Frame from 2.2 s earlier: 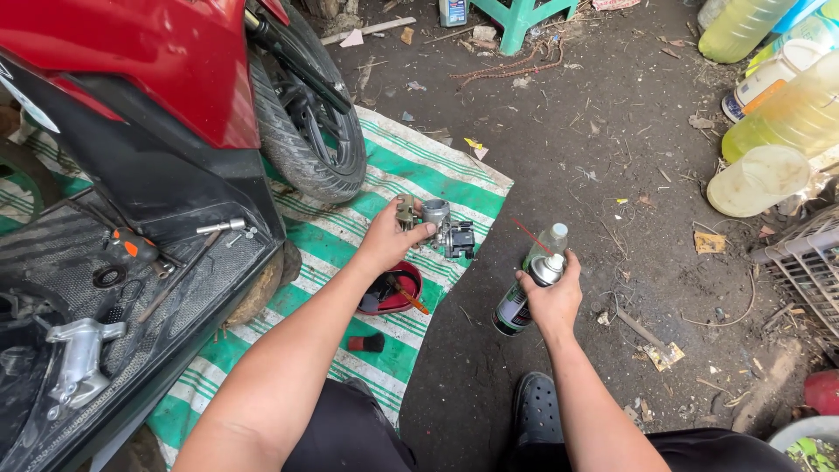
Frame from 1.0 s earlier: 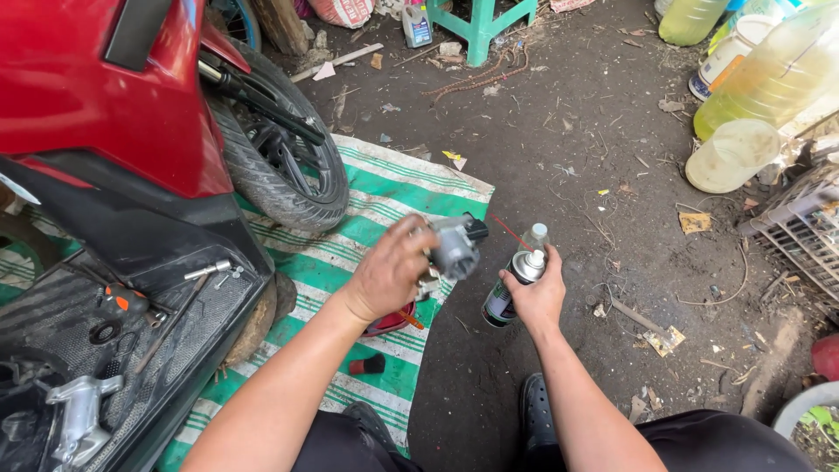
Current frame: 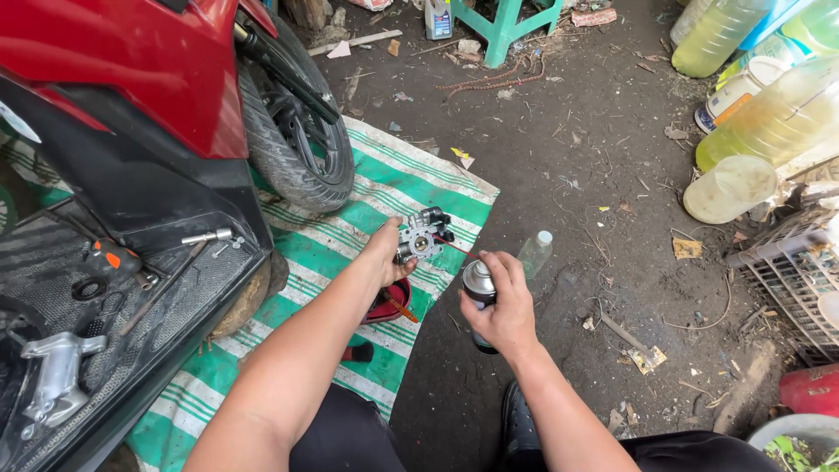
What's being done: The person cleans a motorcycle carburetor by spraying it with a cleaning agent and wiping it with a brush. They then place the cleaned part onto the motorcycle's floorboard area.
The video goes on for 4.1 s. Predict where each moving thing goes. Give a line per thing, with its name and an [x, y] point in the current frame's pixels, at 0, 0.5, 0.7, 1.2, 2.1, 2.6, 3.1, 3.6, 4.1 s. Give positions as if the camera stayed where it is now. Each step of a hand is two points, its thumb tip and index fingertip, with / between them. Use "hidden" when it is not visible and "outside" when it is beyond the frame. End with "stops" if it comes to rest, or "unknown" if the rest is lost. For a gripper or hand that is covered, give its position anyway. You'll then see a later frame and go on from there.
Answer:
silver metal carburetor: [421, 236] [427, 235] [429, 235] [442, 235] [442, 237] [439, 235] [415, 242] [393, 251] [393, 252]
aerosol spray can with red straw: [482, 304] [483, 302] [487, 301] [495, 304] [495, 306] [496, 304] [473, 306] [449, 312] [450, 312]
left hand: [401, 216]/[404, 236] [408, 211]/[412, 233] [410, 212]/[415, 235] [425, 213]/[430, 237] [424, 215]/[429, 238] [420, 217]/[424, 238] [395, 223]/[398, 243] [371, 229]/[374, 249] [371, 231]/[373, 251]
right hand: [462, 292]/[482, 252] [463, 288]/[483, 250] [469, 286]/[488, 248] [479, 286]/[498, 249] [478, 286]/[495, 248] [479, 285]/[495, 248] [454, 290]/[467, 250] [429, 295]/[440, 255] [430, 296]/[438, 257]

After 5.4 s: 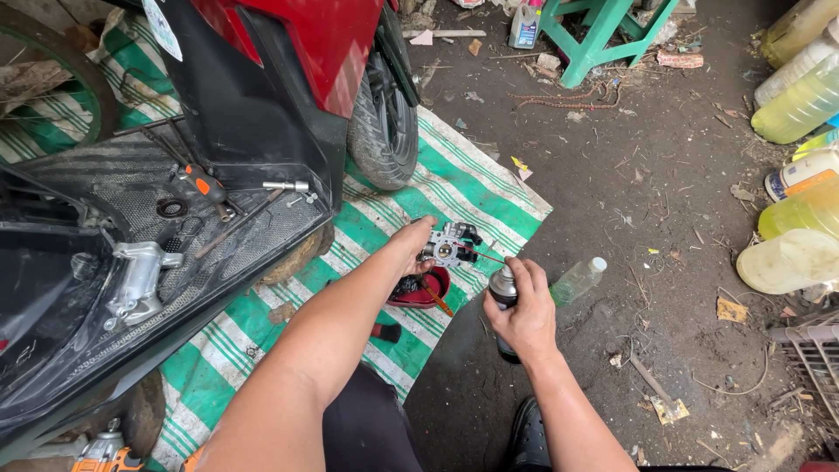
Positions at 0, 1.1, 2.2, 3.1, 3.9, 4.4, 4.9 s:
silver metal carburetor: [450, 245] [434, 224] [440, 235] [429, 240] [433, 254] stops
aerosol spray can with red straw: [506, 312] [497, 321] [493, 319] [507, 321] [507, 324] stops
left hand: [435, 219]/[428, 238] [433, 211]/[408, 227] [438, 221]/[419, 239] [429, 257]/[414, 229] [410, 261]/[431, 243] stops
right hand: [489, 294]/[507, 257] [479, 309]/[497, 275] [475, 306]/[492, 272] [489, 304]/[510, 268] [487, 307]/[507, 273] stops

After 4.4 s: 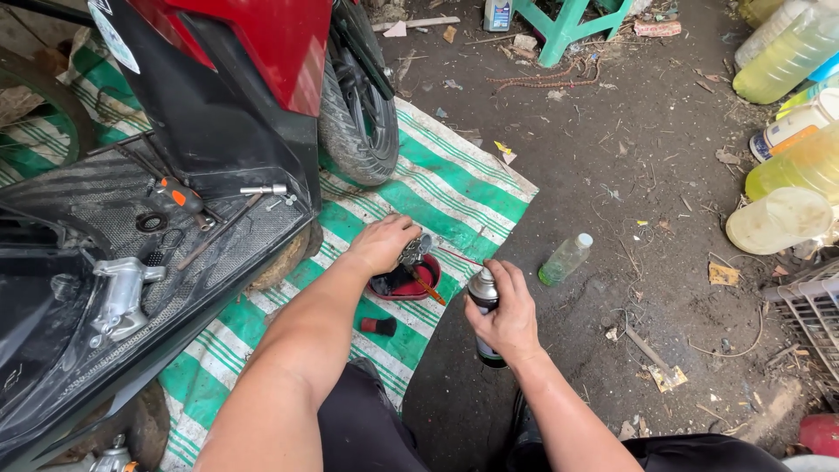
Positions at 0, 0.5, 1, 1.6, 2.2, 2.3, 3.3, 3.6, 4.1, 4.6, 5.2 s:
silver metal carburetor: [413, 248] [413, 246] [412, 246] [423, 244] [433, 245] [431, 245] [427, 254] stops
aerosol spray can with red straw: [486, 316] [485, 317] [505, 304] [490, 310] [487, 314] stops
left hand: [392, 254]/[412, 237] [394, 256]/[413, 235] [404, 262]/[412, 232] [421, 254]/[403, 240] [430, 249]/[414, 237] [433, 249]/[417, 234] [423, 254]/[417, 235] stops
right hand: [467, 298]/[485, 260] [465, 301]/[482, 262] [490, 284]/[514, 245] [471, 292]/[491, 256] [470, 291]/[491, 256] [471, 294]/[490, 259] [470, 298]/[489, 263] [471, 298]/[489, 263] [468, 300]/[484, 265] stops

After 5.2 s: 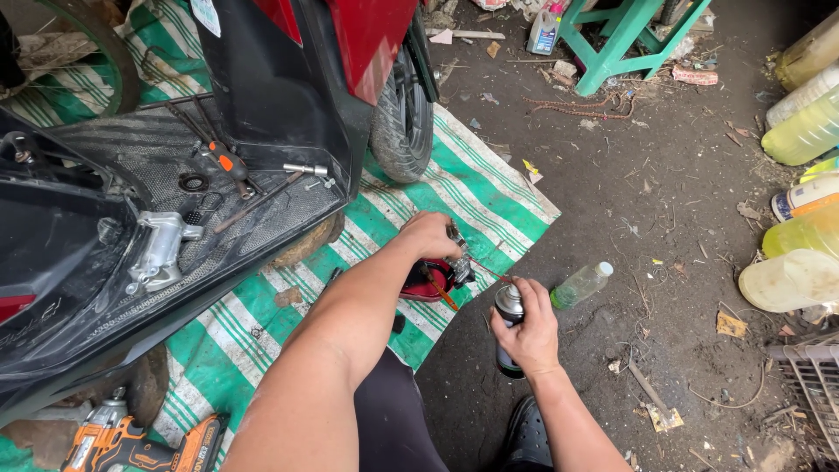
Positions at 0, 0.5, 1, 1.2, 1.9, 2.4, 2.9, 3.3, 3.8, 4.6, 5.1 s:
silver metal carburetor: [459, 256] [460, 251] [463, 225] [472, 217] [488, 217] [471, 228] [429, 232] [453, 243] [471, 231] [479, 237] [481, 238]
aerosol spray can with red straw: [510, 328] [516, 328] [549, 317] [553, 315] [563, 306] [566, 308] [567, 307] [548, 312] [524, 315] stops
left hand: [451, 256]/[448, 236] [448, 258]/[448, 229] [436, 235]/[452, 220] [459, 220]/[466, 221] [461, 239]/[466, 216] [465, 234]/[476, 233] [462, 244]/[460, 238] [457, 224]/[430, 227] [464, 208]/[450, 224] [471, 212]/[455, 229] [471, 213]/[459, 231]
right hand: [493, 309]/[514, 278] [501, 309]/[522, 275] [542, 293]/[576, 264] [546, 290]/[581, 261] [556, 282]/[599, 256] [558, 281]/[601, 256] [559, 282]/[601, 257] [537, 289]/[575, 260] [507, 295]/[537, 266] stops

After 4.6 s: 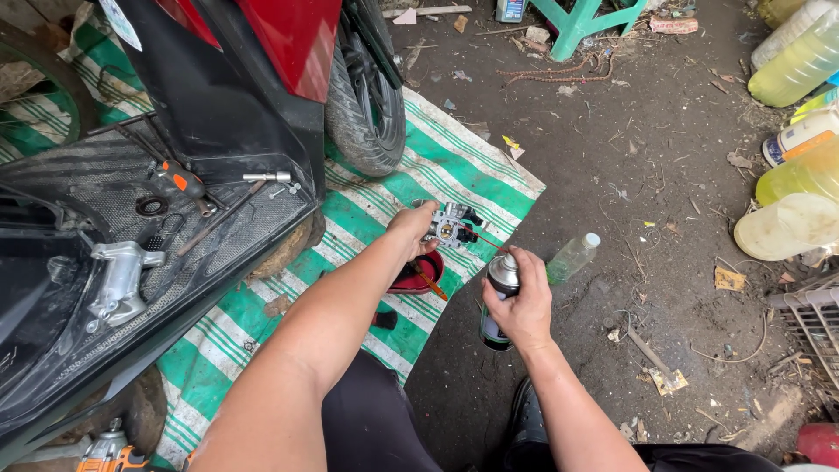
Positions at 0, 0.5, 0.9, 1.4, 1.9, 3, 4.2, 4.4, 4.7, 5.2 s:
left hand: [438, 201]/[427, 220] [439, 202]/[431, 222] [439, 204]/[432, 224] [443, 208]/[432, 226] [442, 211]/[431, 229] [441, 215]/[428, 230] [438, 211]/[424, 221] [440, 213]/[426, 220] [439, 213]/[423, 217] [440, 221]/[428, 206]
right hand: [484, 280]/[510, 247] [481, 280]/[506, 248] [483, 278]/[507, 246] [479, 280]/[498, 246] [482, 286]/[490, 254] [480, 290]/[488, 257] [480, 287]/[499, 253] [478, 288]/[495, 254] [476, 289]/[493, 255] [488, 279]/[512, 244]

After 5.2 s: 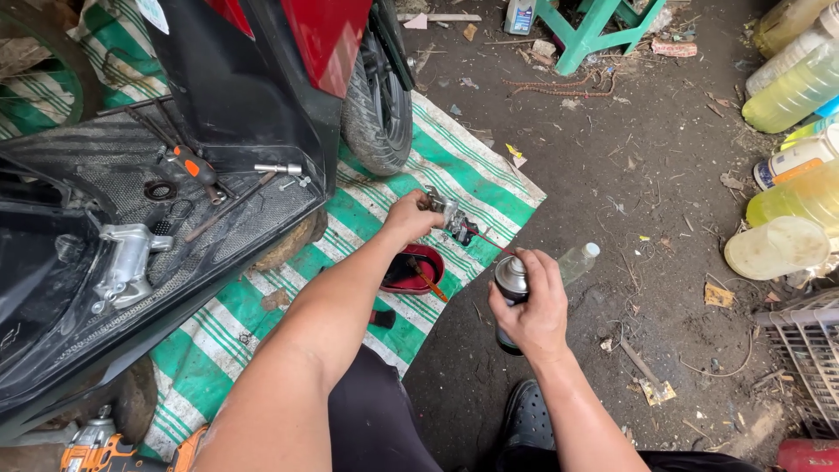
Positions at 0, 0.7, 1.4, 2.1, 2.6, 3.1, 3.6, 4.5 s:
silver metal carburetor: [450, 218] [451, 228] [452, 209] [515, 238] [528, 242] [531, 249] [530, 239] [441, 220]
aerosol spray can with red straw: [511, 303] [533, 294] [540, 291] [648, 234] [634, 230] [632, 234] [631, 236] [631, 247]
left hand: [444, 224]/[432, 208] [433, 245]/[442, 223] [428, 229]/[440, 214] [469, 264]/[478, 249] [494, 277]/[495, 241] [493, 282]/[497, 261] [493, 274]/[503, 247] [432, 236]/[432, 220]
right hand: [493, 282]/[519, 248] [514, 271]/[544, 237] [525, 269]/[555, 235] [645, 200]/[686, 155] [626, 200]/[660, 154] [623, 203]/[658, 157] [623, 205]/[657, 158] [619, 213]/[646, 168]

